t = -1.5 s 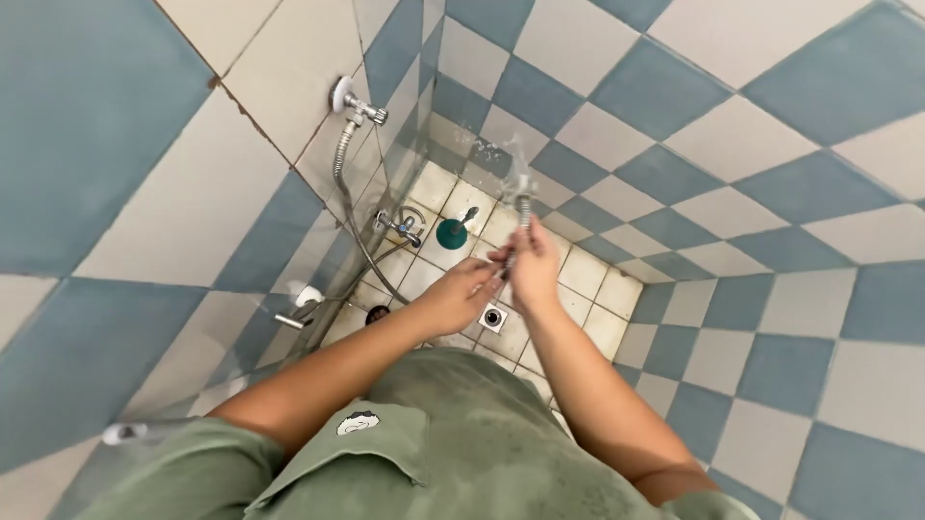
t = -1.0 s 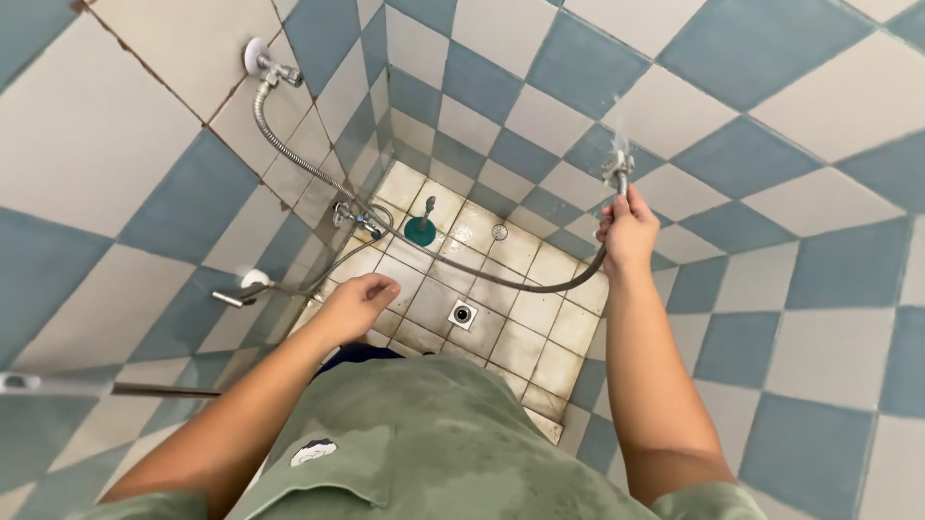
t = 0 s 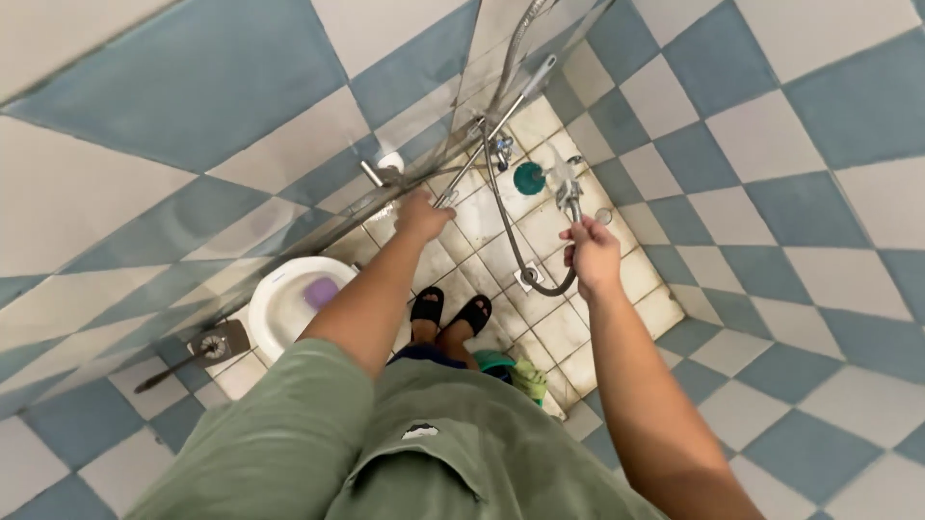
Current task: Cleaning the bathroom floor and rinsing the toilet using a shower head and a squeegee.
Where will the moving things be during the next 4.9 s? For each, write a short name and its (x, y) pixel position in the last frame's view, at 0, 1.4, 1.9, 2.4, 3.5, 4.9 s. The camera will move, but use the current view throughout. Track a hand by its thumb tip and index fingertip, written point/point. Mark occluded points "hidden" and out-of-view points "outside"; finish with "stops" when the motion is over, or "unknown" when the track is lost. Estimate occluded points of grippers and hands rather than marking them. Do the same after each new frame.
metal shower hose with nozzle: (574, 207) (632, 258) (676, 297) (643, 391) (604, 233) (742, 368)
long-handled floor squeegee brush: (470, 163) (438, 215) (542, 213) (655, 317) (601, 323) (619, 430)
left hand: (453, 213)/(427, 197) (460, 215)/(447, 199) (587, 209)/(573, 218) (662, 369)/(691, 341) (596, 238)/(585, 243) (730, 370)/(709, 366)
right hand: (576, 224)/(571, 217) (637, 283)/(632, 269) (663, 329)/(653, 307) (727, 334)/(690, 320) (612, 352)/(600, 350) (619, 510)/(601, 514)

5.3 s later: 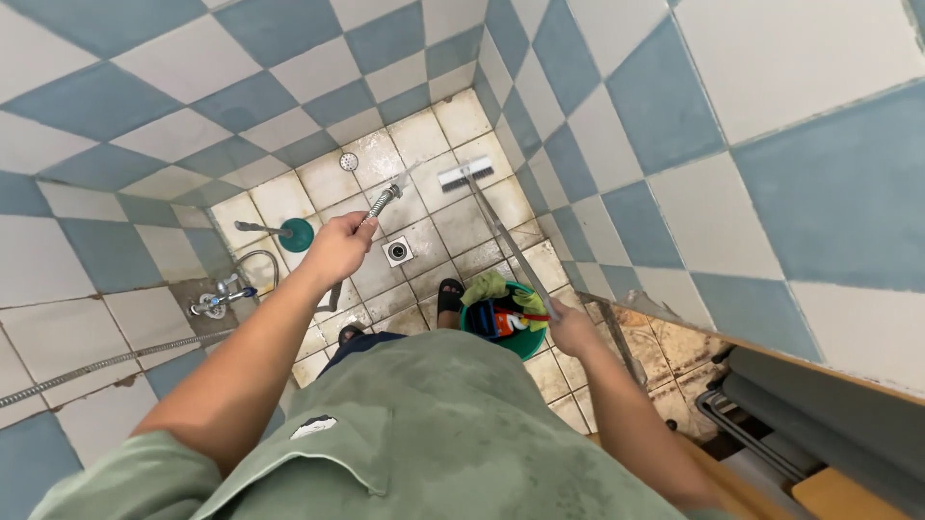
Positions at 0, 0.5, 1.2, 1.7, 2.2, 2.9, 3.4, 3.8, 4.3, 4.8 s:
metal shower hose with nozzle: (380, 204) (356, 195) (325, 197) (329, 216) (332, 237) (294, 277) (245, 328) (227, 393) (232, 391) (313, 293)
long-handled floor squeegee brush: (504, 235) (481, 155) (468, 176) (474, 169) (473, 177) (450, 239) (352, 273) (300, 258) (321, 261) (420, 221)
left hand: (375, 221)/(373, 235) (349, 217)/(352, 212) (323, 222)/(323, 213) (320, 241)/(321, 233) (327, 262)/(329, 254) (291, 301)/(289, 291) (243, 358)/(244, 341) (225, 416)/(227, 399) (234, 415)/(233, 397) (311, 318)/(311, 302)
right hand: (553, 322)/(555, 298) (524, 233)/(523, 212) (507, 230)/(509, 229) (498, 207)/(500, 212) (513, 221)/(515, 230) (537, 267)/(537, 282) (408, 291)/(409, 297) (341, 290)/(346, 297) (375, 304)/(378, 309) (481, 292)/(489, 297)

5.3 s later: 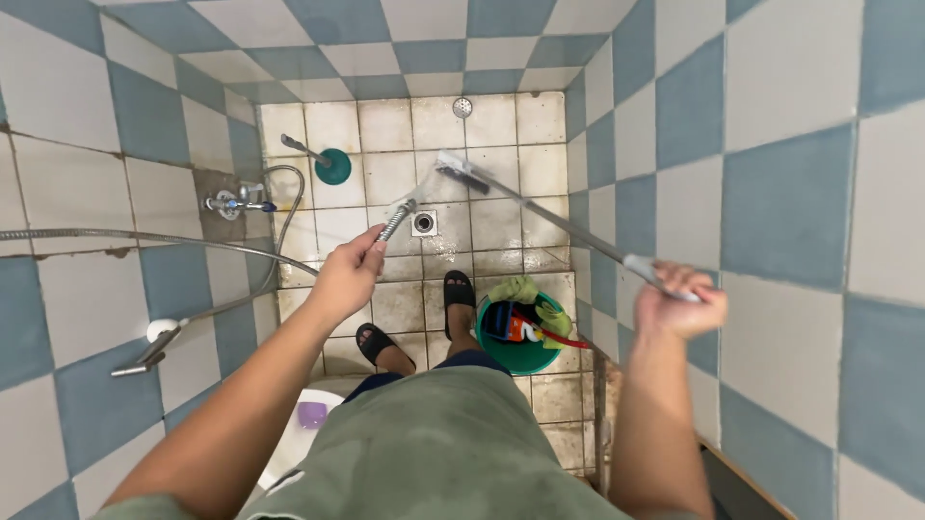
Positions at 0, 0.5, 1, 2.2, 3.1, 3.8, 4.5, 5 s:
metal shower hose with nozzle: (396, 220) (401, 211) (446, 202) (365, 174) (439, 260) (547, 299) (308, 325) (204, 395)
long-handled floor squeegee brush: (556, 221) (507, 179) (564, 201) (536, 159) (477, 312) (518, 328) (561, 329) (382, 335)
left hand: (384, 246)/(385, 228) (388, 237)/(387, 221) (434, 226)/(433, 210) (350, 194)/(356, 181) (413, 263)/(427, 253) (530, 300)/(538, 291) (297, 343)/(306, 329) (200, 407)/(209, 399)
right hand: (706, 287)/(694, 297) (530, 250)/(532, 260) (555, 294)/(554, 297) (567, 233)/(556, 246) (412, 351)/(408, 355) (466, 353)/(466, 355) (618, 381)/(623, 363) (460, 380)/(453, 347)

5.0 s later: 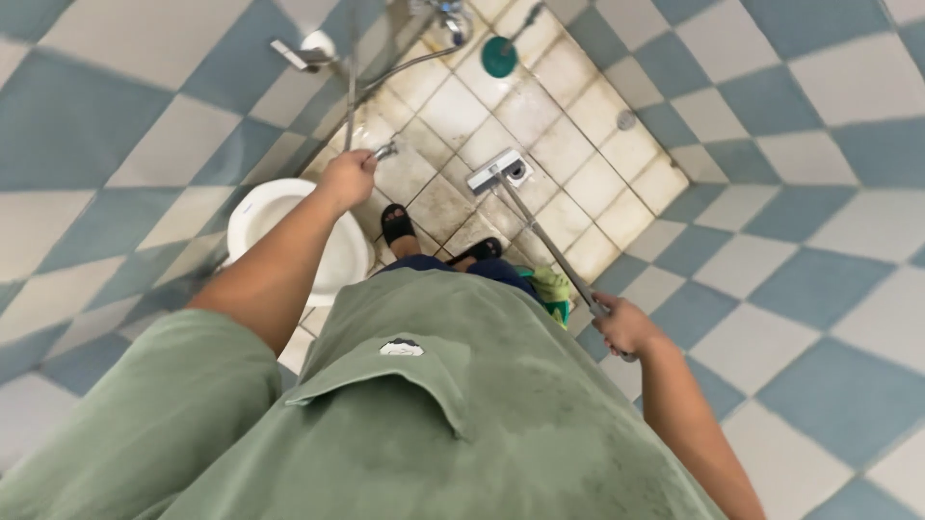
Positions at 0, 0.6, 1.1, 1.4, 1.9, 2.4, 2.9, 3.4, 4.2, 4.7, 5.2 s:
metal shower hose with nozzle: (382, 153) (391, 158) (398, 200) (399, 197) (393, 195) (382, 188) (380, 188) (350, 177) (442, 194) (498, 192) (567, 162)
long-handled floor squeegee brush: (546, 243) (526, 194) (550, 204) (497, 165) (547, 196) (544, 206) (500, 180) (469, 189) (542, 338) (544, 297) (636, 275)
left hand: (375, 159)/(377, 159) (381, 172)/(376, 160) (393, 218)/(385, 205) (395, 211)/(388, 198) (391, 216)/(383, 200) (380, 209)/(373, 193) (374, 206)/(369, 189) (342, 198)/(346, 179) (431, 201)/(437, 190) (484, 188)/(485, 183) (555, 155)/(556, 153)
right hand: (595, 325)/(590, 297) (595, 261)/(586, 240) (621, 244)/(613, 231) (559, 213)/(550, 198) (618, 244)/(615, 235) (623, 248)/(619, 240) (575, 231)/(569, 220) (524, 252)/(527, 236) (556, 432)/(556, 415) (541, 374)/(544, 366) (647, 355)/(643, 344)

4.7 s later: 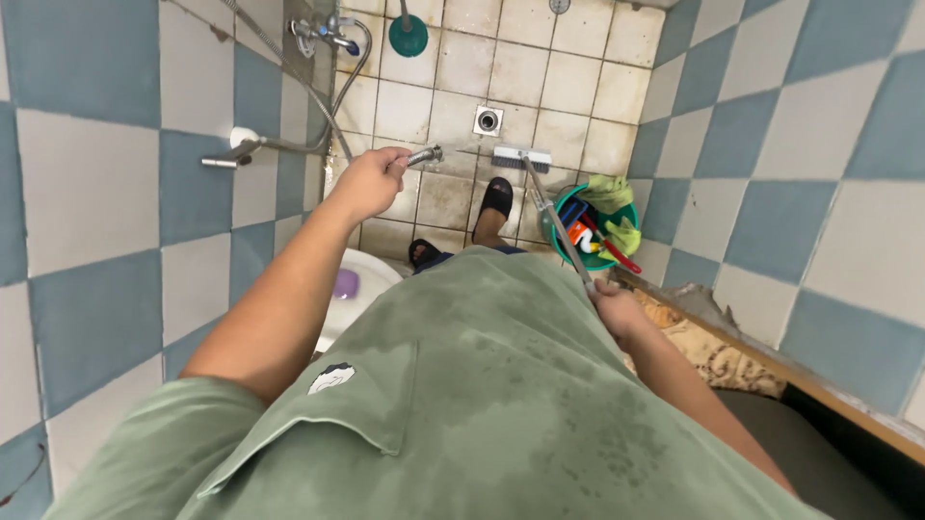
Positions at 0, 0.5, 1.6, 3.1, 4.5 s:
metal shower hose with nozzle: (422, 156) (468, 85) (452, 51) outside (422, 13)
long-handled floor squeegee brush: (555, 220) (621, 141) (502, 174) (660, 56) (572, 141)
left hand: (404, 161)/(409, 156) (450, 88)/(454, 85) (436, 43)/(443, 47) (453, 7)/(454, 2) (403, 13)/(412, 15)
right hand: (594, 290)/(595, 282) (676, 211)/(671, 202) (472, 253)/(483, 259) (640, 96)/(638, 97) (552, 206)/(559, 199)

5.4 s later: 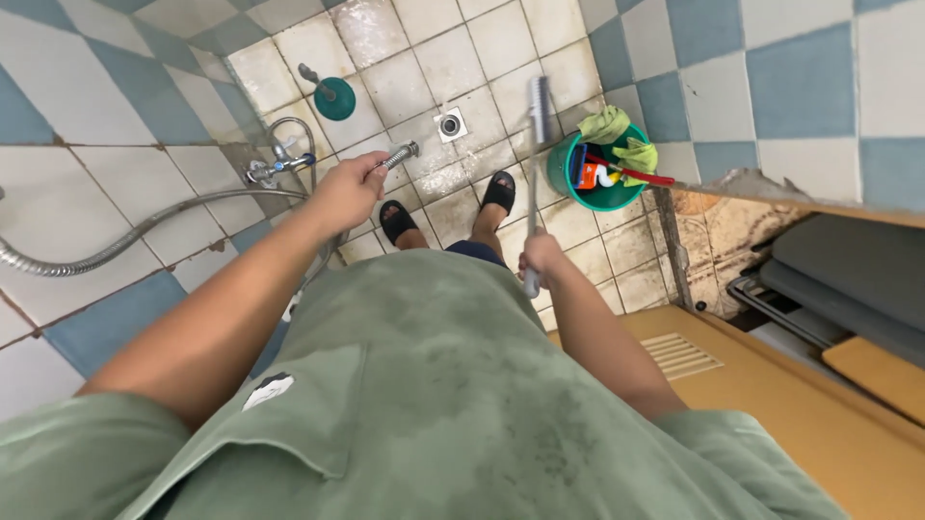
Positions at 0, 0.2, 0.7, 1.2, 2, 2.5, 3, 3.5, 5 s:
metal shower hose with nozzle: (399, 156) (392, 166) (362, 156) (342, 177) (385, 216) (388, 320) (424, 233) (493, 192) (695, 303)
long-handled floor squeegee brush: (533, 188) (501, 204) (501, 186) (454, 70) (548, 145) (426, 206) (571, 137) (604, 267) (632, 362)
left hand: (383, 171)/(388, 158) (379, 178)/(384, 167) (352, 170)/(355, 159) (341, 198)/(337, 184) (389, 239)/(381, 228) (395, 344)/(382, 333) (421, 251)/(416, 237) (482, 196)/(484, 190) (690, 298)/(684, 290)
right hand: (535, 242)/(533, 228) (515, 252)/(506, 247) (559, 274)/(558, 260) (514, 112)/(505, 102) (649, 168)/(628, 154) (513, 193)/(495, 188) (685, 122)/(665, 114) (658, 371)/(652, 346) (591, 393)/(589, 384)

